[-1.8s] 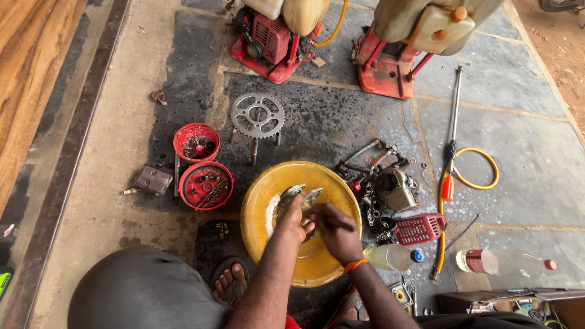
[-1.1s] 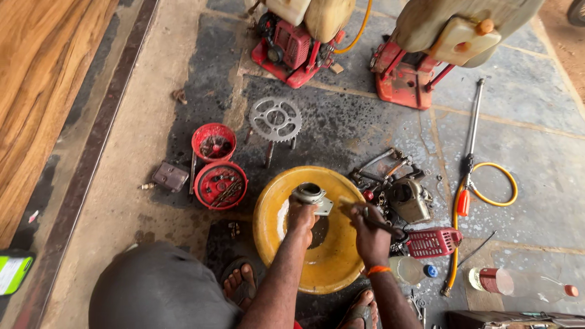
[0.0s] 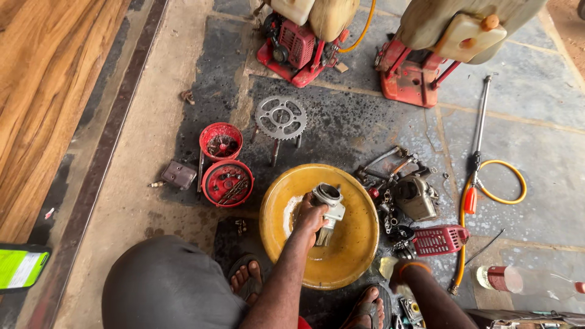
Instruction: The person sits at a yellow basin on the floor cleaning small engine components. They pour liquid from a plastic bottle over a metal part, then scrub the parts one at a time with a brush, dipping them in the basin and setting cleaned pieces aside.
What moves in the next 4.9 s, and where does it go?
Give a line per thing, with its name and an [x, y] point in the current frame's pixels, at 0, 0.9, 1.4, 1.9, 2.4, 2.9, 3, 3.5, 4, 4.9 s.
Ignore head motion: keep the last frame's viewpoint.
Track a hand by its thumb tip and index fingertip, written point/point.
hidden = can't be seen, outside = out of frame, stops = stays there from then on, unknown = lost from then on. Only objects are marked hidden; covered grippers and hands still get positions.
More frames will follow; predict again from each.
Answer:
grey metal pump housing: [328, 201] [334, 200] [329, 211] [337, 212] [341, 208] [349, 206] [346, 208] [350, 211] [344, 210] [341, 215]
clear plastic bottle with blue cap: [395, 268] [500, 189] [448, 209] [458, 214] [467, 214] [469, 208] [473, 210] [495, 216] [484, 223] [490, 225]
left hand: [328, 208]/[317, 192] [317, 184]/[338, 194] [313, 199]/[339, 213] [324, 191]/[343, 212] [338, 198]/[340, 199] [353, 216]/[348, 200] [355, 210]/[350, 197] [335, 191]/[339, 193] [346, 196]/[337, 193] [336, 195]/[353, 195]
right hand: [390, 298]/[398, 282] [494, 195]/[477, 173] [396, 216]/[407, 196] [402, 218]/[414, 198] [409, 218]/[424, 193] [411, 217]/[426, 196] [417, 216]/[434, 195] [426, 222]/[443, 195] [418, 231]/[436, 198] [425, 231]/[440, 209]

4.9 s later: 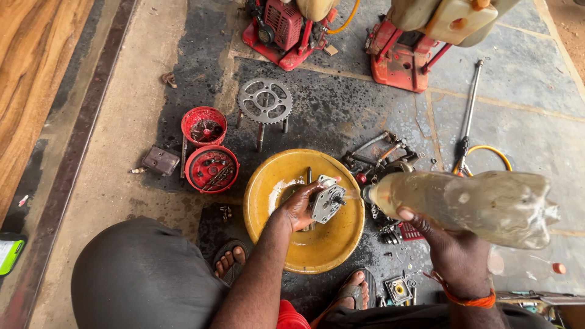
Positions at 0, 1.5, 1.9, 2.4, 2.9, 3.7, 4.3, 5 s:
grey metal pump housing: [327, 200] [327, 184] [329, 190] [335, 203] [320, 193] [320, 190] [321, 185] [319, 156]
clear plastic bottle with blue cap: [462, 204] [416, 214] [418, 215] [432, 204] [452, 205] [418, 220] [425, 206] [394, 235]
left hand: [323, 180]/[340, 180] [316, 175]/[322, 182] [321, 180]/[316, 190] [335, 202]/[332, 178] [304, 182]/[330, 188] [302, 183]/[339, 193] [316, 180]/[316, 193] [327, 155]/[304, 148]
right hand: [407, 214]/[422, 192] [375, 219]/[389, 182] [378, 219]/[392, 184] [393, 210]/[412, 180] [403, 213]/[419, 186] [371, 221]/[388, 183] [385, 212]/[406, 180] [399, 220]/[377, 232]

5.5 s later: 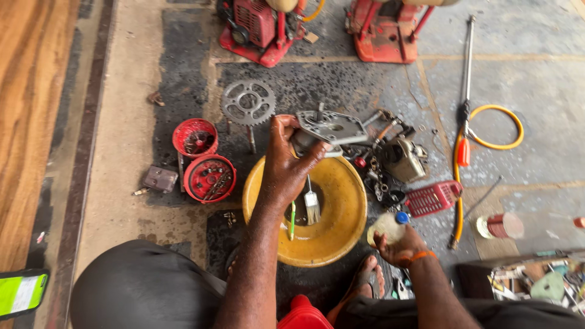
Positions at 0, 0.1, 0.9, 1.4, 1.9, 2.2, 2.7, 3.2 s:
grey metal pump housing: [327, 133] [331, 131] [328, 147] [328, 180] [295, 209] [325, 166] [312, 198] [313, 196]
left hand: [326, 145]/[301, 121] [328, 146]/[305, 118] [312, 155]/[308, 124] [312, 173]/[326, 137] [302, 189]/[295, 190] [313, 146]/[333, 133] [319, 185]/[316, 176] [320, 175]/[329, 168]
right hand: [395, 209]/[366, 227] [396, 211]/[365, 237] [417, 218]/[394, 235] [428, 213]/[426, 229] [490, 182]/[480, 191] [573, 166]/[566, 156] [544, 172]/[531, 167] [505, 175]/[499, 167]

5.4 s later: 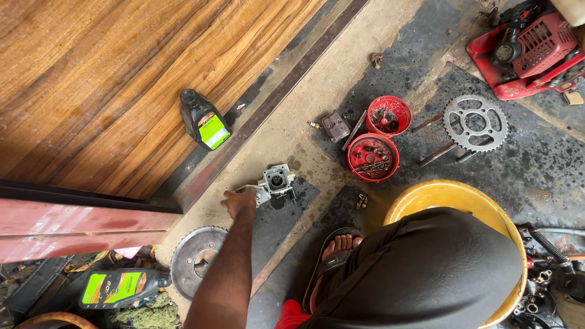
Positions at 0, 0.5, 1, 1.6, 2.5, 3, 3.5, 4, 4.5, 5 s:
black-handled paintbrush: [435, 232] [435, 232] [435, 232] [435, 232] [435, 232] [435, 232] [435, 232] [444, 252] [467, 273] [468, 271]
small brass valve fitting: hidden hidden hidden hidden hidden hidden [409, 215] [426, 219] [432, 224] [426, 254]
left hand: [254, 184]/[225, 191] [255, 180]/[228, 178] [320, 98]/[322, 93] [531, 192]/[511, 200] [455, 236]/[441, 237] [459, 234]/[446, 237] [418, 201]/[414, 209] [431, 202]/[436, 211] [437, 206]/[446, 219] [446, 228]/[449, 252]

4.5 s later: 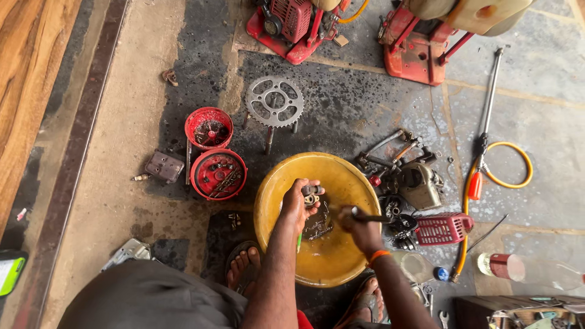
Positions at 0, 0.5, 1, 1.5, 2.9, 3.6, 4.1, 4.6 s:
black-handled paintbrush: [355, 216] [350, 221] [340, 222] [327, 208] [325, 205] [344, 210] [357, 213] [357, 213]
green toothbrush: [299, 241] [299, 241] [299, 241] hidden hidden hidden [309, 218] [361, 214]
small brass valve fitting: [312, 196] [322, 222] [323, 223] [323, 210] [313, 198] [310, 205] [297, 199] [331, 197]
left hand: [306, 179]/[319, 183] [323, 190]/[336, 208] [324, 193]/[331, 205] [326, 185]/[320, 194] [319, 185]/[316, 189] [311, 185]/[312, 194] [295, 179]/[295, 190] [331, 179]/[332, 184]
right hand: [340, 216]/[340, 207] [338, 219]/[332, 208] [334, 218]/[330, 211] [335, 215]/[331, 207] [335, 210]/[330, 204] [338, 203]/[336, 204] [303, 235]/[308, 228] [374, 227]/[361, 228]

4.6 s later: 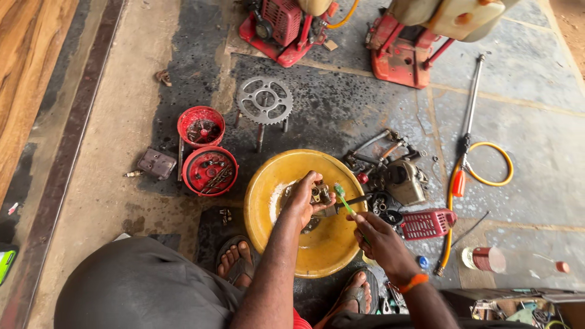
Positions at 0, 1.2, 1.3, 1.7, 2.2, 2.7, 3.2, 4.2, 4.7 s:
green toothbrush: [347, 207] [333, 205] [335, 206] [334, 202] [335, 202] [340, 209] [340, 206] [309, 230] [344, 206]
small brass valve fitting: [321, 194] [320, 188] [322, 185] [324, 196] [324, 198] [329, 195] [331, 195] [316, 178] [324, 180]
left hand: [320, 176]/[322, 181] [320, 166]/[322, 175] [318, 163]/[320, 173] [315, 163]/[320, 178] [307, 156]/[322, 180] [303, 154]/[330, 187] [302, 155]/[331, 186] [306, 159]/[318, 161] [322, 165]/[335, 178]
right hand: [361, 221]/[349, 222] [343, 218]/[345, 220] [342, 219]/[343, 222] [340, 218]/[343, 220] [342, 220]/[343, 218] [350, 225]/[351, 224] [351, 224]/[353, 225] [311, 230]/[311, 230] [355, 214]/[346, 220]

